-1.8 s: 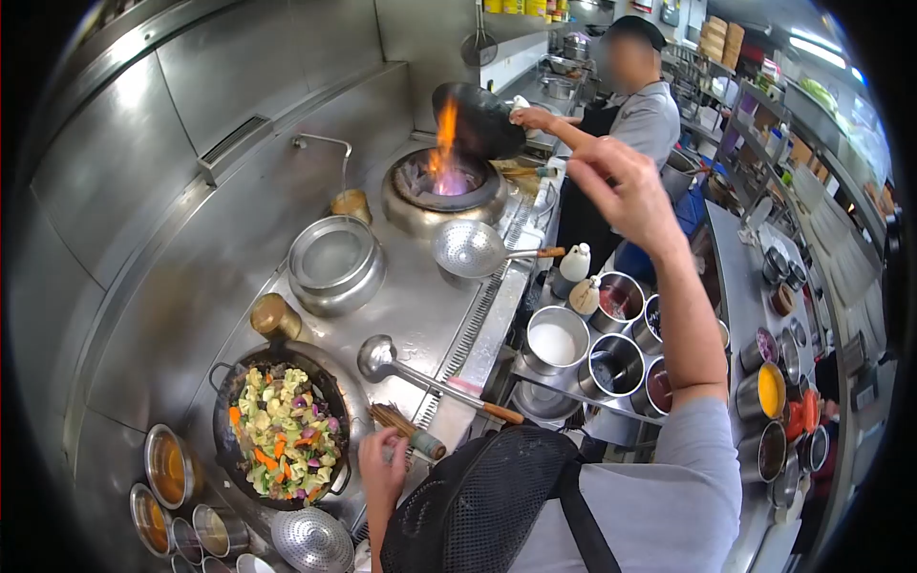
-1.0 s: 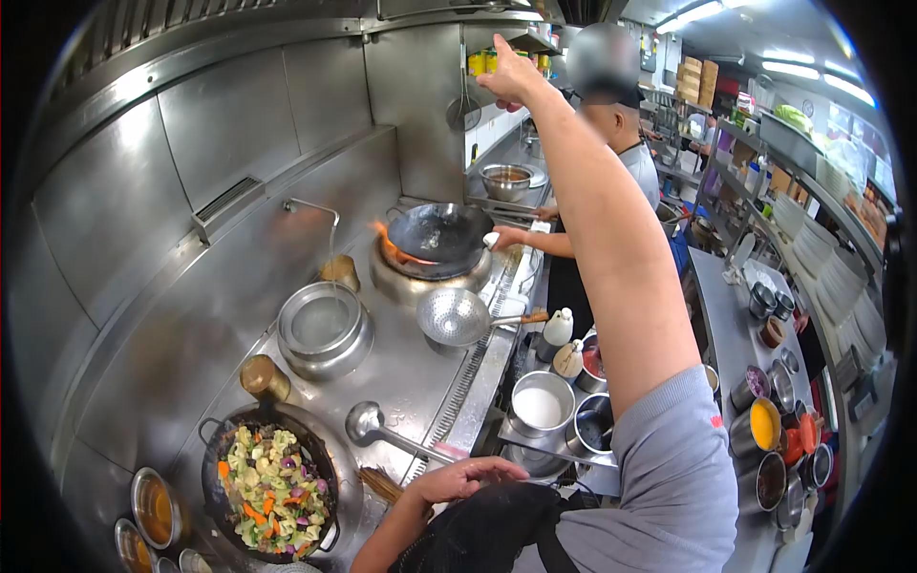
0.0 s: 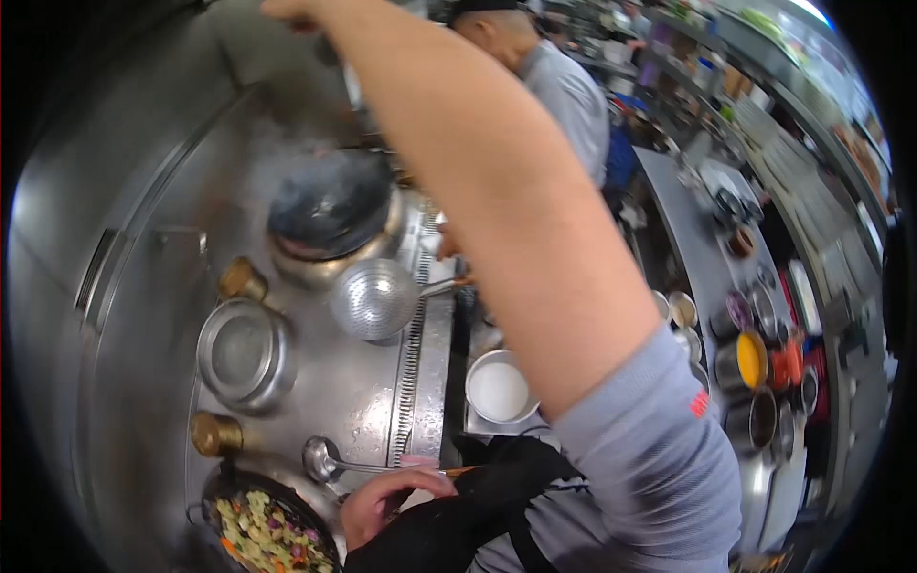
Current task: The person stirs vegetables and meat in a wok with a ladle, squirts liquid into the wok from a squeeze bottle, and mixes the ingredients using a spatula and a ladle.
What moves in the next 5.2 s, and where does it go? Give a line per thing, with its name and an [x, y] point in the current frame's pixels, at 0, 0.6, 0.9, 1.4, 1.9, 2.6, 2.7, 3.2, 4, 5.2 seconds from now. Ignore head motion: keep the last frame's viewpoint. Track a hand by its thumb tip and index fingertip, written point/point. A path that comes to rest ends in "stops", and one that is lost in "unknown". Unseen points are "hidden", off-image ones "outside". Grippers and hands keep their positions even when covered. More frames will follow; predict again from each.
steel ladle with wooden grip: [375, 468] [375, 468] [368, 465] [371, 470] [381, 471] [372, 471] [371, 472] [365, 468] [375, 452] [373, 445]
left hand: [396, 507]/[443, 485] [334, 570]/[323, 570] outside [309, 568]/[300, 566] [102, 270]/[94, 263] [210, 127]/[208, 118] [198, 140]/[195, 133] [193, 99]/[188, 61] [249, 31]/outside outside
right hand: outside [425, 475]/[407, 463] [437, 482]/[398, 466] [426, 488]/[406, 479] [451, 454]/[435, 438] [450, 437]/[438, 424] [447, 436]/[436, 423] [436, 440]/[426, 428] [425, 426]/[416, 417] [424, 428]/[417, 422]

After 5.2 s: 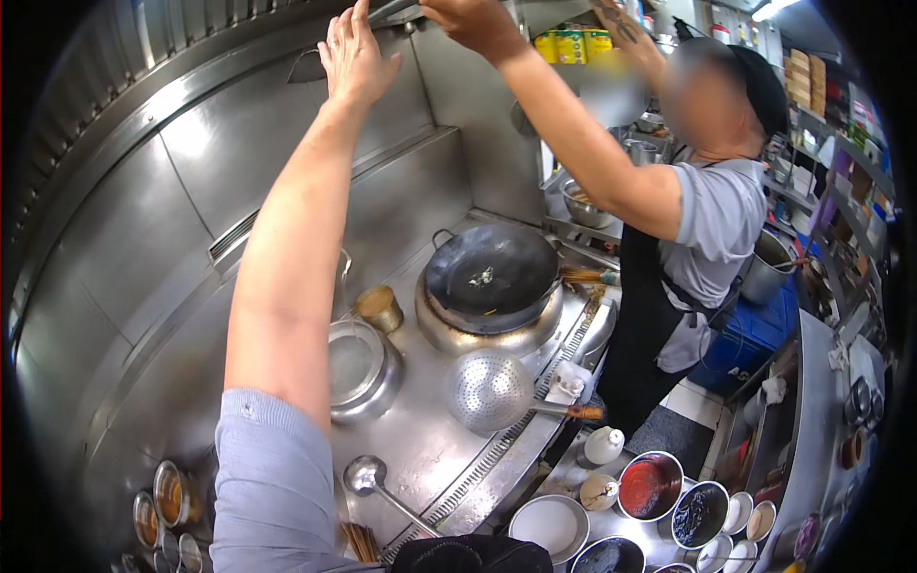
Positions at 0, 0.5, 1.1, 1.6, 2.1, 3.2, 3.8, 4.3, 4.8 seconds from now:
steel ladle with wooden grip: [404, 507] [385, 464] [364, 409] [347, 427] [369, 423] [356, 462] [348, 410] [354, 448] [354, 410]
metal spatula with dark wooden handle: [394, 7] [256, 155] [183, 322] [298, 435] [332, 430] [382, 494] [373, 503] [384, 489] [377, 492]

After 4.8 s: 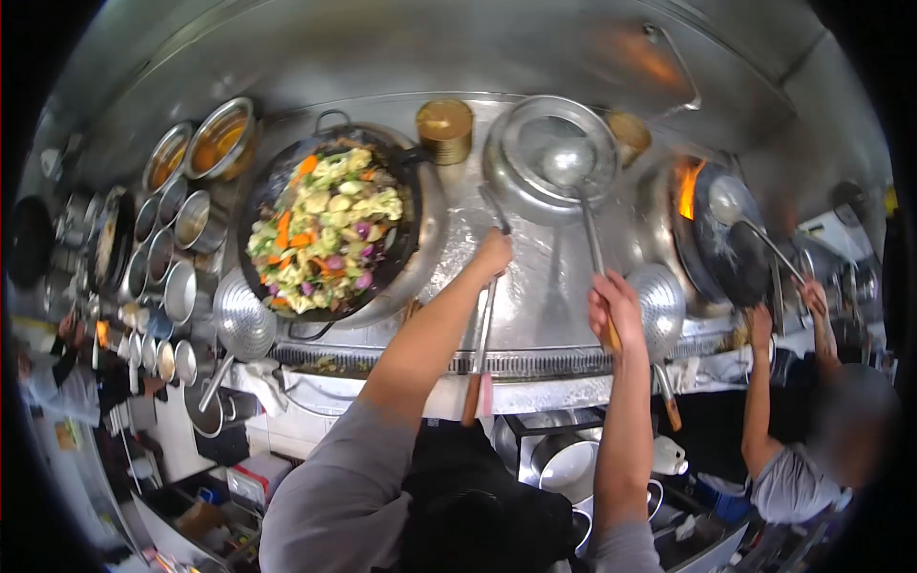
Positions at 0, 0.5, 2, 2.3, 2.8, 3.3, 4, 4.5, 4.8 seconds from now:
steel ladle with wooden grip: [592, 239] [579, 311] [467, 360] [461, 344] [457, 356] [457, 356] [457, 356] [464, 341] [448, 331]
metal spatula with dark wooden handle: [489, 305] [521, 323] [379, 423] [395, 402] [431, 370] stops
translucent squeeze bottle of amber liquid: hidden hidden outside outside outside outside outside [212, 287] [227, 222]
left hand: [512, 243]/[510, 243] [505, 252]/[506, 257] [394, 431]/[404, 442] [403, 414]/[411, 412] [431, 392]/[443, 392] outside outside [200, 327]/[182, 282] [197, 253]/[206, 211]
right hand: [599, 278]/[597, 269] [563, 420]/[583, 387] [449, 425]/[462, 408] [434, 408]/[448, 396] outside outside outside [431, 408]/[456, 380] [414, 425]/[437, 395]

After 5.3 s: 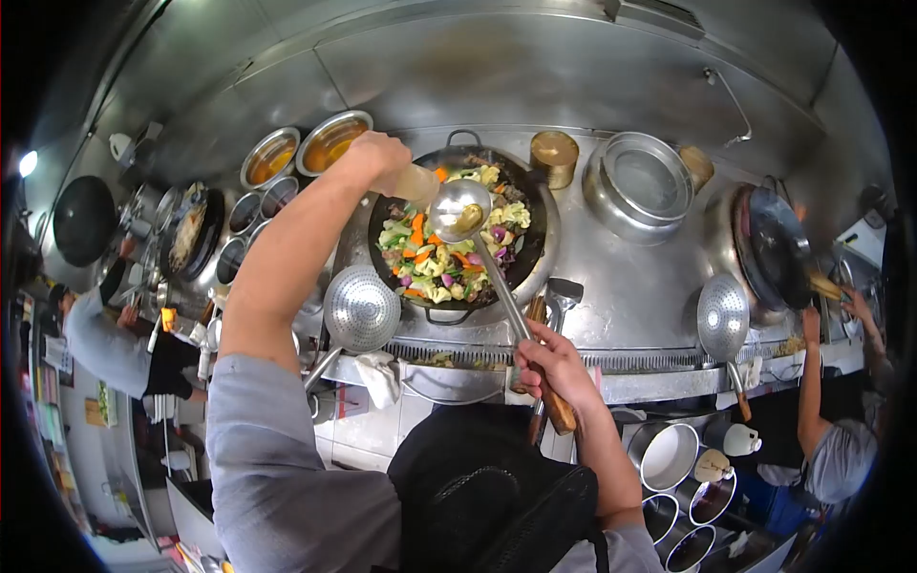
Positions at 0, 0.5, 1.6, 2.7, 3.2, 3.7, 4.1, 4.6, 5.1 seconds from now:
steel ladle with wooden grip: [504, 294] [492, 296] [479, 260] [502, 268] [501, 284] stops
translucent squeeze bottle of amber liquid: [408, 182] [374, 191] [357, 171] [344, 224] [588, 380] hidden outside outside hidden
left hand: [381, 192]/[391, 172] [352, 202]/[360, 181] [351, 191]/[355, 159] [372, 235]/[354, 215] [577, 387]/[585, 340] outside outside outside [490, 516]/[492, 512]
right hand: [523, 344]/[518, 322] [511, 337]/[504, 322] [482, 302]/[482, 289] [514, 350]/[516, 310] [581, 455]/[640, 424] unknown

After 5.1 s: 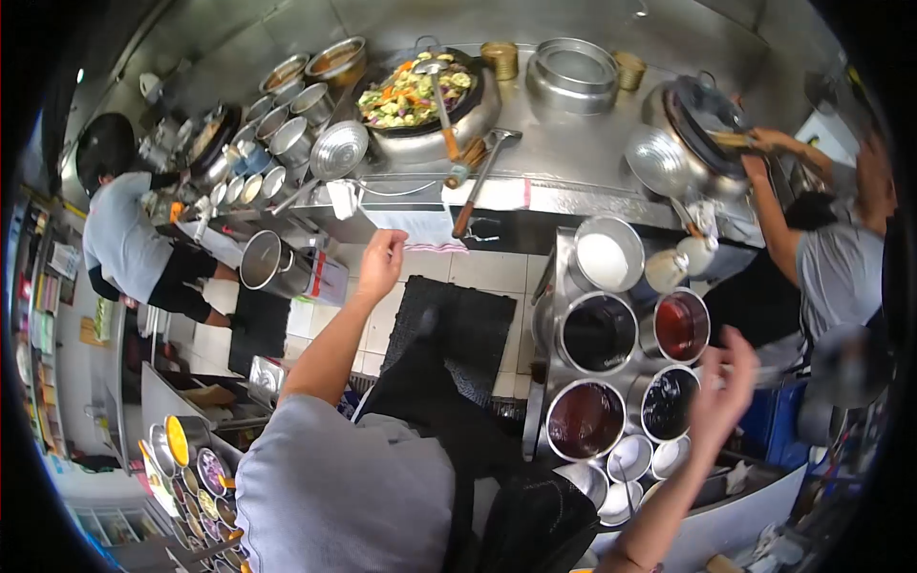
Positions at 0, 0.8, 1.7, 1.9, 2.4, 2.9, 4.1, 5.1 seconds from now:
steel ladle with wooden grip: [441, 112] [445, 89] [479, 10] [464, 42] [445, 71] [426, 77] [470, 94] [439, 78]
metal spatula with dark wooden handle: [483, 178] [481, 180] [359, 66] [304, 65] [329, 84] [350, 68] [348, 62] [335, 58]
left hand: [402, 241]/[403, 235] [435, 190]/[448, 181] [330, 24]/[335, 29] [277, 36]/[283, 42] [316, 45]/[316, 54] [334, 32]/[335, 43] [342, 28]/[338, 36] [335, 15]/[332, 27]
right hand: [713, 356]/[730, 334] [443, 116]/[455, 98] [478, 34]/[488, 25] [468, 60]/[476, 48] [436, 81]/[446, 85] [415, 85]/[426, 86] [499, 97]/[490, 82] [450, 89]/[453, 74]

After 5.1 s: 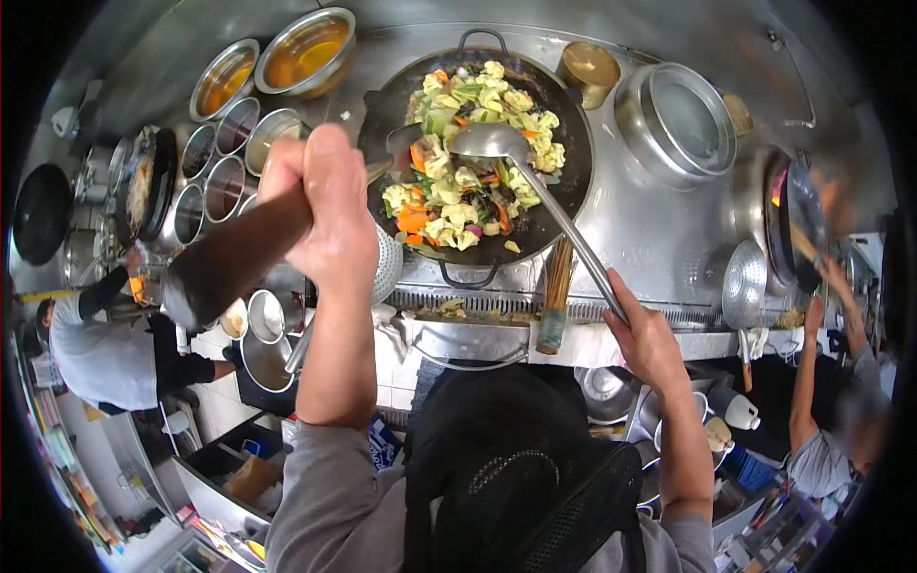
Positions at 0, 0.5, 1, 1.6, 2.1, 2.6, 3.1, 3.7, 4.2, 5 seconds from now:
steel ladle with wooden grip: [566, 225] [591, 141] [585, 183] [562, 225] [585, 226] [544, 212] [543, 224] [605, 240] [617, 288] [585, 268]
metal spatula with dark wooden handle: [338, 191] [393, 309] [392, 244] [343, 167] [301, 177] [350, 141] [327, 138] [349, 124] [423, 104] [382, 206]
left hand: [327, 132]/[329, 186] [336, 278]/[374, 322] [341, 219]/[366, 248] [305, 117]/[316, 161] [310, 128]/[309, 176] [331, 101]/[327, 130] [313, 93]/[307, 130] [378, 88]/[363, 123] [477, 89]/[457, 101] [398, 154]/[380, 194]
right hand: [609, 317]/[615, 270] [636, 218]/[636, 178] [615, 240]/[620, 232] [571, 291]/[568, 270] [605, 313]/[621, 268] [543, 269]/[550, 258] [551, 301]/[554, 282] [658, 355]/[670, 301] [690, 380]/[683, 320] [625, 350]/[629, 307]

